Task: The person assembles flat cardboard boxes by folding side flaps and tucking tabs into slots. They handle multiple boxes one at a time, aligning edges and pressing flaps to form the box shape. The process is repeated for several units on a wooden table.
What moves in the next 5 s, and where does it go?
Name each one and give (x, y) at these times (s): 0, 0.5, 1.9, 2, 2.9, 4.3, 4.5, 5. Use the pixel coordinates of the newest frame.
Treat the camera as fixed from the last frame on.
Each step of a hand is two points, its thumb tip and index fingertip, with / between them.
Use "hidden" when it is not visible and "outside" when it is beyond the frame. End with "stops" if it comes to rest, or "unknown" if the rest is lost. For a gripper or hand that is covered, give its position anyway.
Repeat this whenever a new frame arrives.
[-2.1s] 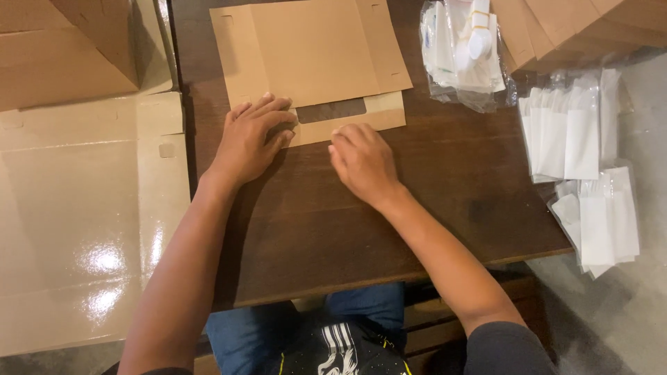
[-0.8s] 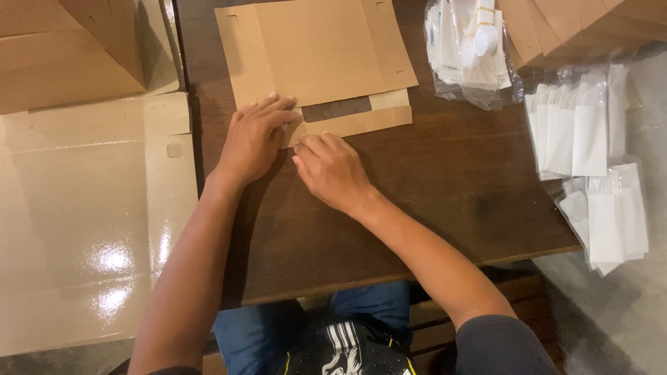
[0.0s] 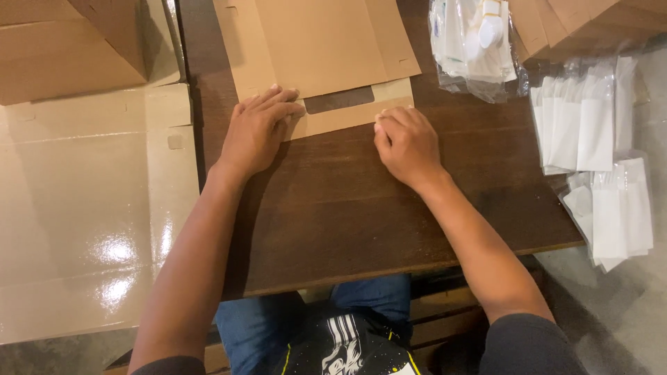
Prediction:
left hand: (287, 119)/(302, 114) (283, 114)/(299, 111) (284, 115)/(290, 99) (284, 117)/(291, 99) (288, 126)/(292, 104) (291, 128)/(289, 97) (296, 129)/(291, 96) (294, 120)/(273, 73)
right hand: (377, 128)/(378, 126) (392, 125)/(389, 118) (297, 151)/(292, 137) (303, 150)/(298, 136) (392, 119)/(395, 109) (340, 135)/(337, 131) (383, 112)/(382, 112) (404, 103)/(405, 88)

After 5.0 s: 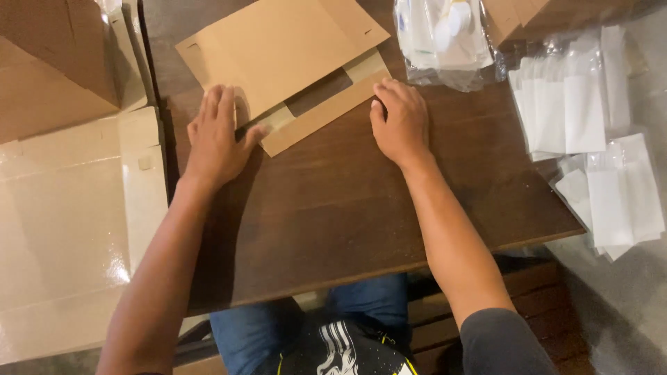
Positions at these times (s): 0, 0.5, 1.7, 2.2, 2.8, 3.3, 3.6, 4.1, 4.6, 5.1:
brown cardboard box blank with window: (287, 65) (291, 71) (266, 100) (261, 97) (328, 95) (345, 82) (352, 82) (346, 79) (332, 91) (329, 94)
left hand: (262, 130)/(236, 86) (228, 107)/(232, 94) (162, 133)/(176, 133) (135, 135)/(146, 120) (242, 200)/(212, 158) (257, 191)/(276, 177) (232, 188)/(239, 196) (246, 198)/(241, 207) (245, 195)/(247, 181) (229, 185)/(236, 168)
right hand: (374, 102)/(374, 86) (372, 103)/(374, 88) (362, 137)/(391, 84) (428, 92)/(425, 61) (505, 28)/(491, 2) outside outside (514, 8)/outside (302, 152)/(284, 136) (253, 170)/(259, 170)

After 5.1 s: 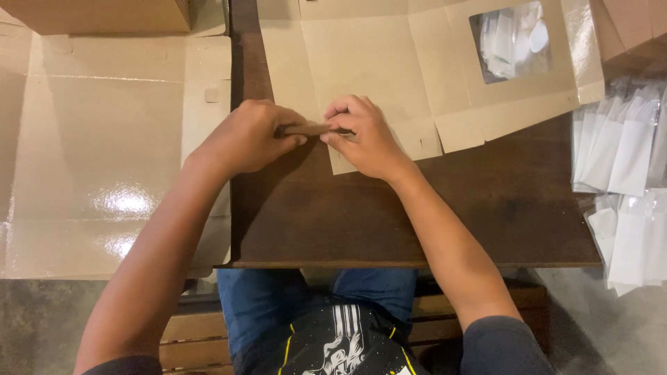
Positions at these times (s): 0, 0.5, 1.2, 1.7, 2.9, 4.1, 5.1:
brown cardboard box blank with window: (425, 75) (433, 74) (435, 75) (437, 73) (436, 70) (438, 69) (439, 65)
left hand: (294, 143)/(303, 128) (296, 118)/(298, 86) (298, 114)/(292, 86) (297, 115)/(303, 104) (288, 106)/(298, 100) (292, 109)/(299, 100) (294, 111)/(300, 102)
right hand: (320, 134)/(325, 135) (320, 126)/(330, 128) (321, 126)/(321, 116) (321, 127)/(321, 123) (313, 144)/(308, 135) (302, 147)/(299, 137) (323, 136)/(332, 138)

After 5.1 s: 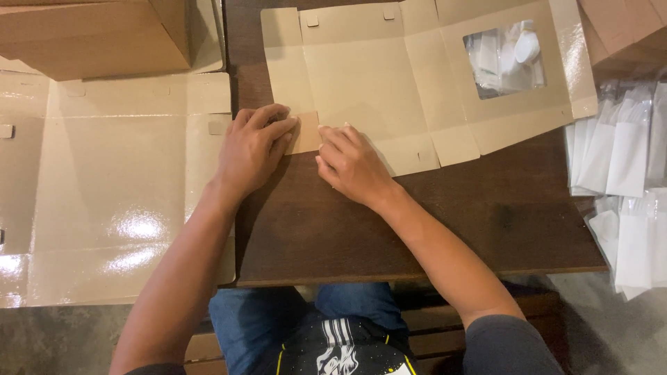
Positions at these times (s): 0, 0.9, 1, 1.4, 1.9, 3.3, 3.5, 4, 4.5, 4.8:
brown cardboard box blank with window: (422, 83) (424, 81) (424, 81) (425, 83) (421, 80) (371, 91) stops
left hand: (288, 135)/(293, 126) (288, 134)/(294, 125) (288, 134)/(295, 125) (288, 135)/(293, 124) (297, 136)/(280, 107) (247, 133)/(257, 119) (302, 187)/(288, 148) (282, 184)/(283, 151) (275, 145)/(272, 144) (274, 140)/(255, 140)
right hand: (317, 156)/(326, 158) (300, 173)/(290, 159) (301, 171)/(292, 158) (321, 159)/(320, 155) (324, 155)/(322, 150) (301, 195)/(295, 157) (301, 195)/(296, 155) (340, 188)/(333, 151) (354, 138)/(356, 142) (351, 134)/(361, 98)

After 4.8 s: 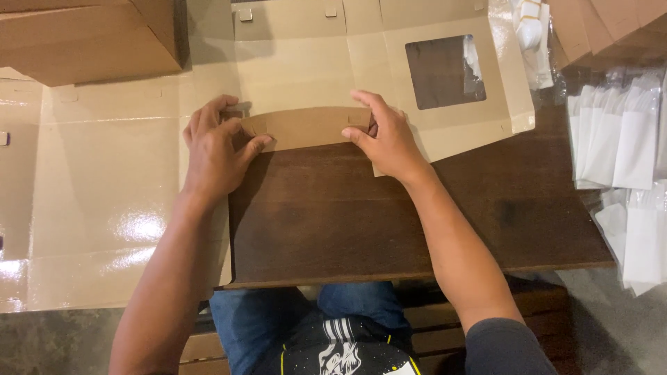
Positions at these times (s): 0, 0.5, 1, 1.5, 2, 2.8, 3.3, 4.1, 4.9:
left hand: (267, 140)/(248, 140) (265, 139)/(241, 113) (257, 136)/(254, 124) (250, 132)/(255, 125) stops
right hand: (345, 131)/(354, 94) (343, 133)/(347, 97) (341, 144)/(342, 140) (302, 165)/(300, 156) (260, 172)/(262, 161) (315, 161)/(313, 151) (358, 152)/(360, 147) (313, 156)/(324, 155) (258, 170)/(259, 165)

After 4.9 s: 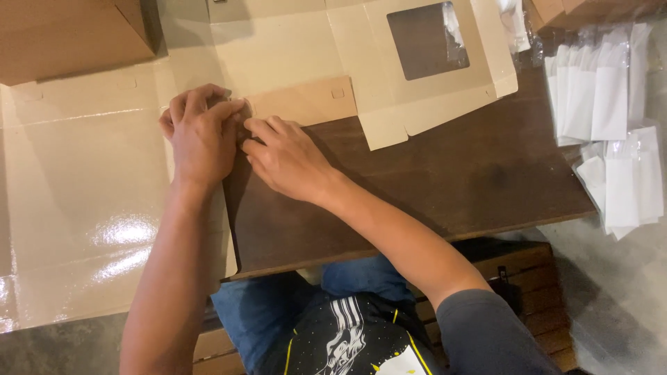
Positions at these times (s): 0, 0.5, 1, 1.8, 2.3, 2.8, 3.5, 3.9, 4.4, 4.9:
brown cardboard box blank with window: (344, 60) (346, 60) (351, 58) (355, 54) (327, 59) (327, 61) (331, 61) (327, 60) (319, 63) (318, 65)
left hand: (236, 116)/(241, 106) (235, 118)/(240, 107) (237, 121)/(229, 98) (211, 101)/(188, 60) (168, 106)/(172, 78) (314, 157)/(315, 119) (353, 138)/(337, 128) (343, 114)/(334, 116) (335, 112)/(331, 80) (330, 104)/(334, 95)
right hand: (253, 155)/(253, 150) (311, 139)/(309, 133) (355, 127)/(351, 126) (358, 131)/(358, 119) (337, 148)/(335, 128) (350, 146)/(339, 126) (393, 86)/(366, 81) (377, 111)/(365, 108) (362, 112)/(369, 69) (360, 120)/(355, 110)

